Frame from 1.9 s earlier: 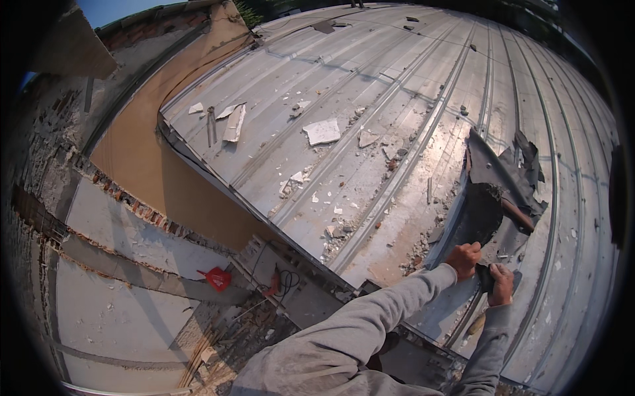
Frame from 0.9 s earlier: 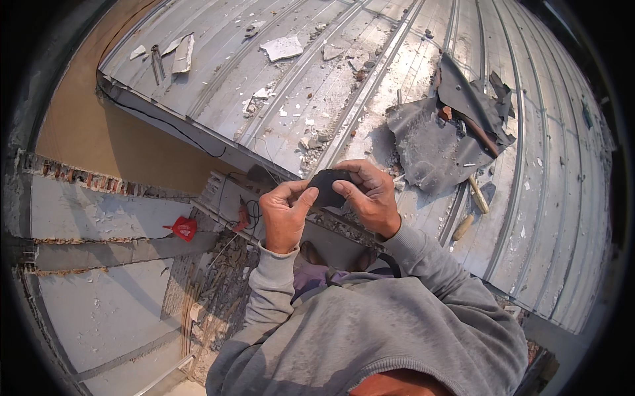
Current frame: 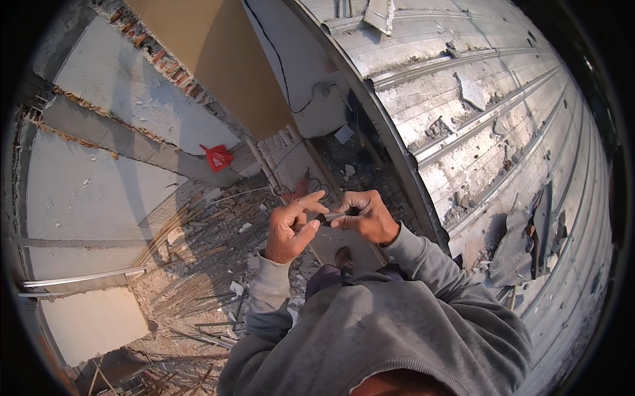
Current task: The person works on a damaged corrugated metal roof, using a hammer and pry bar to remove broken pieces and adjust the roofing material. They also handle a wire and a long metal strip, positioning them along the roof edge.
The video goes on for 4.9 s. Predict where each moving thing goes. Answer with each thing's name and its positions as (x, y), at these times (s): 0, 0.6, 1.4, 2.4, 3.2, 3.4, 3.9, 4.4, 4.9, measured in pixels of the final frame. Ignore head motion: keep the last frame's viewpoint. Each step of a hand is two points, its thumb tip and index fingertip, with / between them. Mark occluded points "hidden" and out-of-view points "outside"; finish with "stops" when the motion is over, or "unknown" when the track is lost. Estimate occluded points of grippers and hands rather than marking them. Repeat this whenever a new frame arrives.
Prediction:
small black rubber patch: (325, 217) (271, 203) hidden hidden (224, 36) (223, 34) hidden hidden hidden
thin metal tie wire: (243, 194) (229, 171) (222, 133) (227, 32) (233, 28) (236, 25) (233, 21) (236, 21) (237, 16)
left hand: (316, 221)/(321, 209) (282, 207)/(278, 202) (252, 158)/(246, 157) (215, 40)/(219, 42) (227, 35)/(230, 34) (233, 30)/(235, 34) (230, 20)/(234, 27) stops
right hand: (334, 223)/(338, 217) (292, 181)/(273, 151) (271, 130)/(274, 129) (236, 25)/(235, 26) (242, 22)/(242, 21) (242, 21)/(243, 21) (237, 15)/(239, 13) (235, 14)/(239, 19) (241, 13)/(241, 9)

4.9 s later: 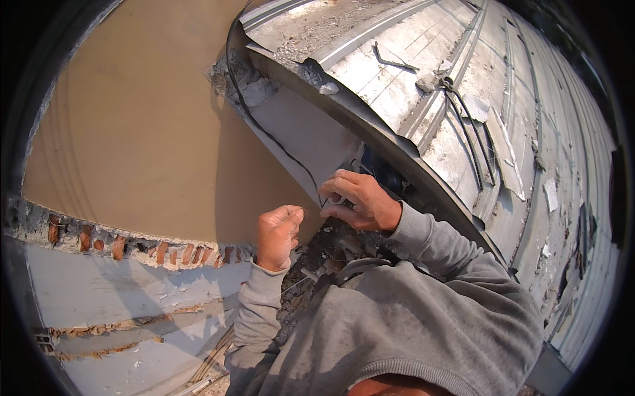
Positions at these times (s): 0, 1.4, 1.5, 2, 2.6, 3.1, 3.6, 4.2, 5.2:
small black rubber patch: hidden hidden hidden hidden (242, 40) (235, 38) (244, 38) (258, 44) (261, 44)
thin metal tie wire: (313, 209) (291, 170) (274, 157) (270, 158) hidden hidden hidden hidden (256, 35)
black electrical cable: (229, 49) (229, 49) (229, 49) (229, 49) (229, 49) (244, 32) (254, 30) (254, 40) (256, 39)
left hand: (299, 211)/(306, 215) (258, 146)/(268, 148) (246, 133)/(257, 132) (245, 129)/(253, 126) (222, 63)/(228, 64) (227, 50)/(232, 51) (234, 49)/(238, 51) (248, 48)/(252, 52) (251, 45)/(255, 39)
right hand: (328, 209)/(320, 197) (304, 186)/(310, 144) (294, 206)/(289, 162) (283, 166)/(269, 149) (244, 50)/(250, 44) (239, 51)/(233, 43) (247, 48)/(243, 51) (259, 45)/(261, 42) (259, 30)/(264, 38)

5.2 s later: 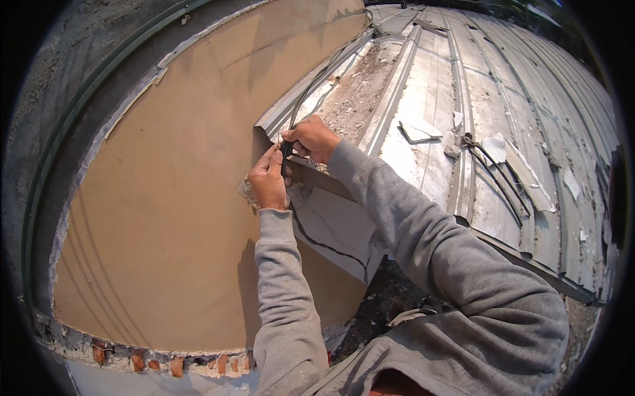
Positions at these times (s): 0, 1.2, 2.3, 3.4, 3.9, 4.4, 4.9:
small black rubber patch: (287, 148) (307, 132) (283, 125) (279, 135) (283, 129) (286, 126) (294, 124)
thin metal tie wire: (279, 139) hidden hidden (283, 164) (286, 163) (309, 134) (302, 132)
black electrical cable: (287, 148) (282, 145) (288, 141) (282, 137) (285, 131) (286, 127) (292, 125)
left hand: (277, 151)/(279, 143) (277, 144)/(280, 140) (272, 142)/(275, 147) (277, 144)/(271, 152) (279, 137)/(273, 145) (284, 130)/(278, 132) (283, 126)/(280, 125)
right hand: (281, 133)/(289, 140) (306, 127)/(313, 134) (288, 126)/(289, 126) (287, 181)/(289, 176) (292, 171)/(292, 174) (333, 134)/(323, 128) (301, 135)/(292, 137)

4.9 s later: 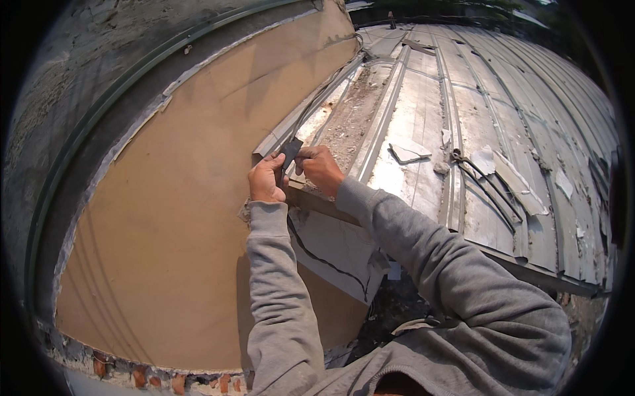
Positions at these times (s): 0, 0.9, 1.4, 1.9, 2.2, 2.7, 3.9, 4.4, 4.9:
small black rubber patch: (290, 150) (290, 152) (291, 151) (282, 144) (280, 143) (284, 145) (273, 147) (260, 145) (273, 147)
thin metal tie wire: (298, 158) (283, 166) (288, 163) (295, 157) (294, 160) (298, 147) (309, 139) (287, 159) (287, 159)
long-handled steel pincers: (485, 186) (485, 186) (485, 186) (485, 186) (485, 186) (485, 186) (485, 186) (482, 181) (415, 147)
black electrical cable: (289, 151) (287, 153) (290, 151) (282, 146) (280, 146) (284, 146) (273, 148) (261, 147) (272, 147)
left hand: (280, 152)/(277, 151) (281, 170)/(292, 158) (285, 158)/(287, 148) (287, 144)/(286, 150) (285, 143)/(283, 149) (288, 144)/(285, 148) (274, 146)/(274, 146) (265, 155)/(253, 137) (267, 147)/(266, 142)
right hand: (297, 161)/(289, 163) (289, 171)/(292, 172) (297, 164)/(295, 167) (306, 161)/(309, 164) (312, 172)/(312, 172) (307, 150)/(305, 151) (343, 130)/(348, 135) (495, 197)/(497, 181) (441, 165)/(428, 155)

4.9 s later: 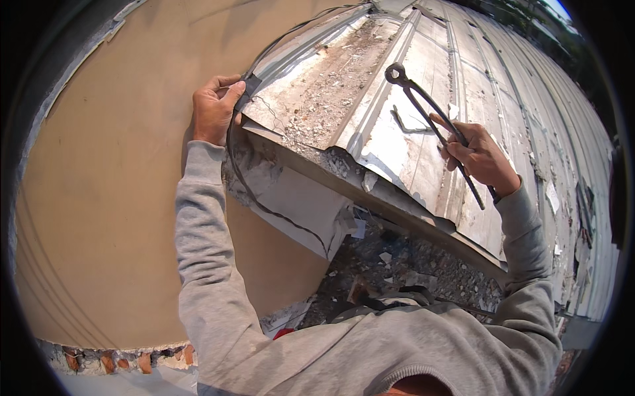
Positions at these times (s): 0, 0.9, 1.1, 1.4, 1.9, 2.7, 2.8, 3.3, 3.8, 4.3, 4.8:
thin metal tie wire: (266, 105) (266, 105) (267, 101) (268, 96) (270, 86) (270, 85) hidden hidden hidden hidden (282, 93)
long-handled steel pincers: (433, 119) (316, 127) (309, 137) (311, 140) (331, 112) (341, 112) (328, 118) (324, 121) (346, 128) (441, 115) (444, 128)
left hand: (242, 86)/(242, 80) (246, 85)/(245, 82) (248, 84)/(246, 82) (250, 87)/(248, 84) (250, 81)/(248, 79) (245, 86)/(247, 82) (246, 86)/(248, 82) (247, 88)/(249, 84) (250, 93)/(250, 79) (260, 98)/(256, 93) (259, 91)/(254, 89)
right hand: (452, 146)/(437, 129) (341, 141)/(324, 123) (329, 170)/(318, 131) (345, 165)/(349, 144) (379, 122)/(401, 131) (382, 128)/(374, 129) (377, 136)/(358, 126) (370, 136)/(351, 127) (390, 145)/(369, 138) (419, 113)/(426, 97) (304, 103)/(295, 105)

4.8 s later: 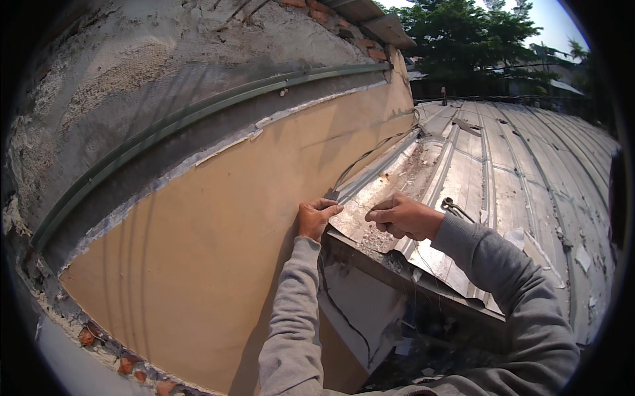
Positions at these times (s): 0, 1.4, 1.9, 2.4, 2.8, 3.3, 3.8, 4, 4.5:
small black rubber patch: (331, 197) (330, 189) (329, 194) (326, 199) (341, 189) (331, 205) stops
thin metal tie wire: (355, 211) (299, 139) (311, 128) (310, 134) (301, 141) (279, 127) (270, 120) (280, 131) (309, 148)
black electrical cable: (331, 198) (334, 184) (329, 195) (326, 199) (341, 189) (330, 207) stops
left hand: (341, 207)/(337, 205) (326, 179)/(326, 185) (337, 197)/(329, 197) (334, 199)/(329, 193) (342, 194)/(333, 189) (285, 135)/(289, 137) (280, 129)/(273, 124) (283, 141)/(280, 135) (279, 161)/(289, 147)
right hand: (374, 218)/(367, 220) (275, 62)/(272, 59) (298, 57)/(297, 55) (301, 57)/(295, 57) (260, 62)/(257, 65) (265, 63)/(259, 68) (255, 67)/(245, 74) (270, 83)/(265, 84) (383, 192)/(384, 189)

